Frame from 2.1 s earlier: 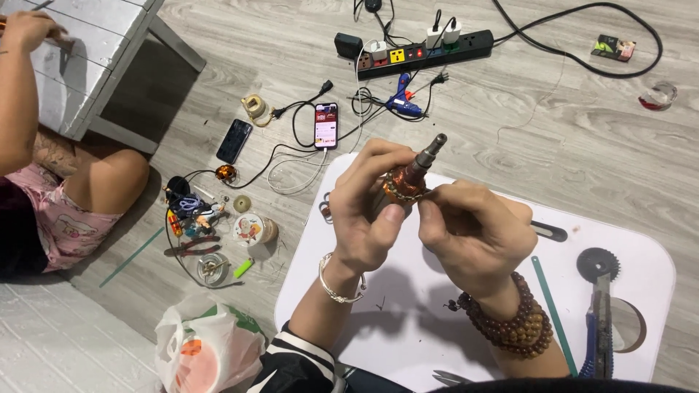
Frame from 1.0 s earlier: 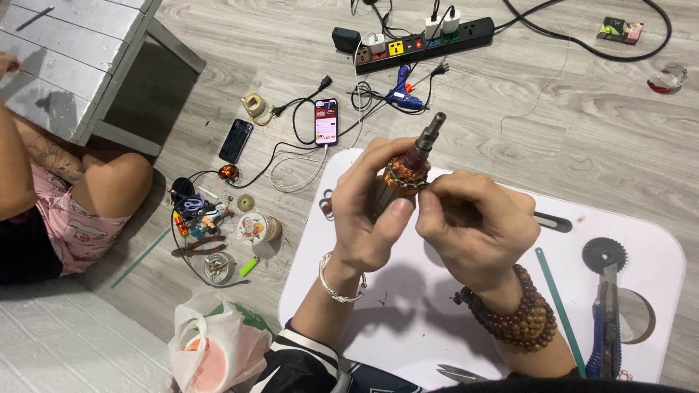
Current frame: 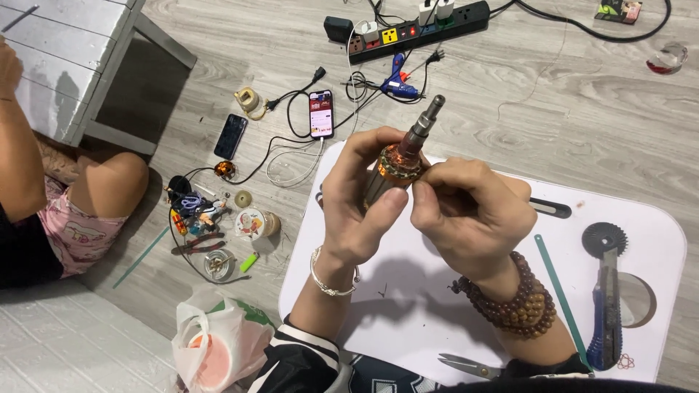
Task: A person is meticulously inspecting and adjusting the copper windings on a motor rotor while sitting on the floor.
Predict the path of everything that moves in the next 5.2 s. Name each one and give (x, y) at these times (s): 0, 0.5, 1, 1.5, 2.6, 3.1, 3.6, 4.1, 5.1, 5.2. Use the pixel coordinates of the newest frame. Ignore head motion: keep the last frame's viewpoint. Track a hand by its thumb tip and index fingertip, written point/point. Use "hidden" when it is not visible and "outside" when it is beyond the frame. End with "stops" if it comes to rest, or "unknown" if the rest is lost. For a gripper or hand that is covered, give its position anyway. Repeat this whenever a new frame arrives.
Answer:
motor rotor with copper windings: (401, 163) (402, 162) (393, 170) (392, 171) (384, 172) (391, 165) (391, 169) (392, 174) (386, 175) (383, 178)
left hand: (401, 197)/(400, 136) (393, 192)/(408, 135) (383, 201)/(396, 145) (386, 198)/(398, 145) (389, 200)/(389, 144) (391, 182)/(396, 138) (385, 197)/(401, 139) (382, 198)/(401, 146) (387, 207)/(401, 150) (387, 209)/(399, 155)
right hand: (415, 187)/(428, 182) (412, 186)/(426, 182) (410, 189)/(423, 190) (410, 190)/(422, 191) (409, 189)/(425, 187) (410, 192)/(418, 182) (413, 191)/(421, 181) (411, 198)/(420, 187) (411, 195)/(420, 184) (404, 199)/(415, 186)

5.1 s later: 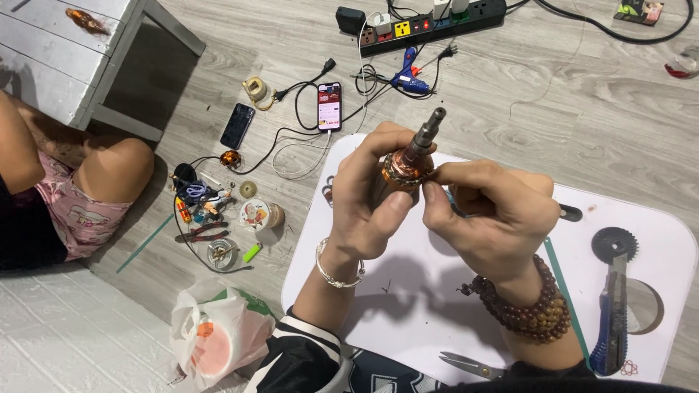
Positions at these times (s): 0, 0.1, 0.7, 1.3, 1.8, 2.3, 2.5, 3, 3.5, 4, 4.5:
motor rotor with copper windings: (406, 168) (403, 171) (403, 172) (419, 157) (408, 166) (406, 167) (404, 167) (404, 164) (406, 166) (414, 163) (408, 168)
left hand: (406, 200)/(422, 142) (405, 203)/(420, 148) (396, 208)/(419, 144) (397, 165)/(428, 119) (404, 194)/(421, 141) (407, 198)/(420, 141) (405, 199)/(416, 142) (402, 196)/(418, 138) (404, 189)/(424, 138) (393, 170)/(419, 137) (385, 168)/(416, 139)

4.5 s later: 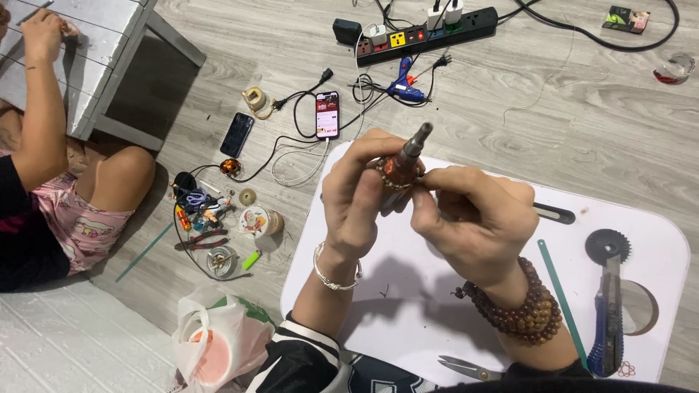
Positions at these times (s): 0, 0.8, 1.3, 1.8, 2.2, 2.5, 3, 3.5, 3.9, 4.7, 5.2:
motor rotor with copper windings: (400, 171) (401, 168) (405, 164) (414, 167) (408, 168) (411, 166) (407, 171) (404, 171) (405, 172) stops
left hand: (378, 172)/(407, 144) (400, 193)/(407, 135) (409, 189)/(405, 135) (402, 179)/(410, 132) (404, 187)/(418, 133) (397, 189)/(407, 137) (392, 194)/(408, 142) (382, 187)/(421, 134) (387, 196)/(422, 146) (405, 204)/(432, 158) (408, 206)/(433, 159)
right hand: (414, 194)/(424, 182) (422, 192)/(431, 181) (425, 186)/(434, 181) (424, 184)/(434, 189) (429, 181)/(434, 189) (436, 179)/(439, 189) (439, 180)/(444, 187) (436, 180)/(444, 187) (432, 184)/(442, 188) (428, 183)/(437, 189) (428, 184)/(436, 191)

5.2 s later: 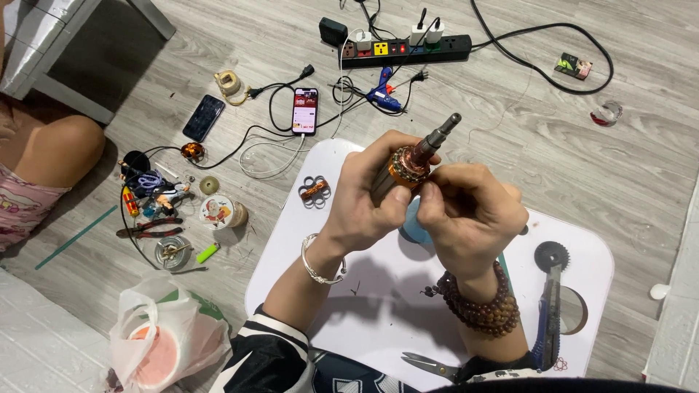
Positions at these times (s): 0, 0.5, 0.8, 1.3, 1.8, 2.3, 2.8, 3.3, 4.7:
left hand: (411, 192)/(434, 153) (407, 194)/(420, 144) (404, 169)/(432, 137) (405, 183)/(430, 138) (404, 182)/(429, 141) (404, 184)/(427, 142) (407, 185)/(424, 143) (396, 168)/(435, 129) (409, 175)/(422, 136)

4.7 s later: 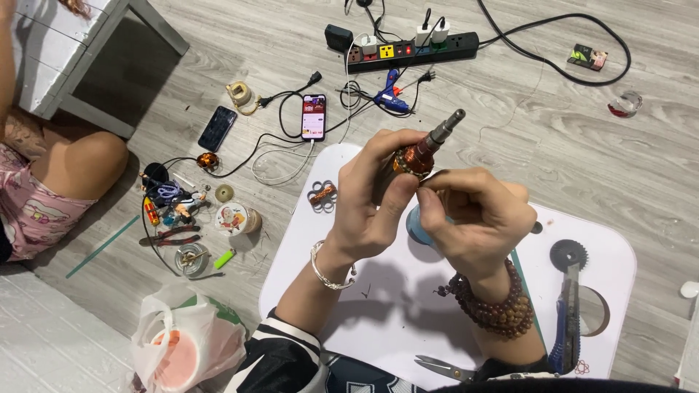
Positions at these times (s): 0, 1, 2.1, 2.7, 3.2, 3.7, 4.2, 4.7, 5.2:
motor rotor with copper windings: (413, 163) (397, 160) (406, 188) (415, 175) (415, 175) (415, 174) (409, 177) (407, 180) (403, 181)
left hand: (410, 176)/(423, 135) (401, 177)/(405, 132) (405, 209)/(424, 159) (403, 191)/(430, 146) (404, 190)/(434, 142) (405, 192)/(429, 146) (405, 201)/(425, 153) (408, 201)/(429, 151) (412, 202)/(429, 155)
right hand: (416, 186)/(427, 188) (434, 200)/(430, 176) (421, 198)/(423, 207) (431, 193)/(430, 199) (427, 194)/(430, 202) (427, 190)/(431, 196) (424, 192)/(428, 199) (421, 195)/(425, 202) (416, 197)/(422, 203)

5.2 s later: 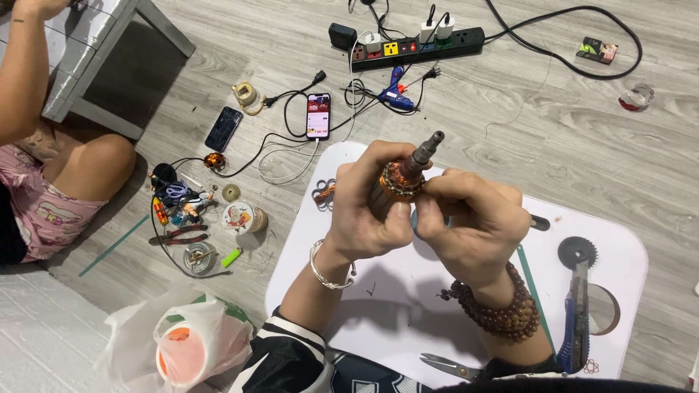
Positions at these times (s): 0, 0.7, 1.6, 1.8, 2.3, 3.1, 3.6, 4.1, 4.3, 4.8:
motor rotor with copper windings: (401, 180) (410, 173) (410, 176) (411, 176) (413, 176) (410, 180) (411, 179) (411, 181) (414, 179) (424, 171)
left hand: (410, 201)/(427, 153) (410, 195)/(419, 150) (401, 196)/(427, 148) (414, 200)/(432, 149) (408, 198)/(434, 142) (392, 188)/(425, 149) (409, 200)/(428, 152) (411, 206)/(428, 156) (411, 206)/(431, 157) (410, 185)/(435, 127)
right hand: (415, 196)/(420, 201) (427, 189)/(427, 193) (424, 186)/(429, 197) (424, 189)/(430, 198) (430, 187)/(433, 196) (421, 192)/(425, 199) (425, 194)/(429, 205) (421, 197)/(428, 204) (427, 195)/(431, 202) (434, 190)/(441, 197)

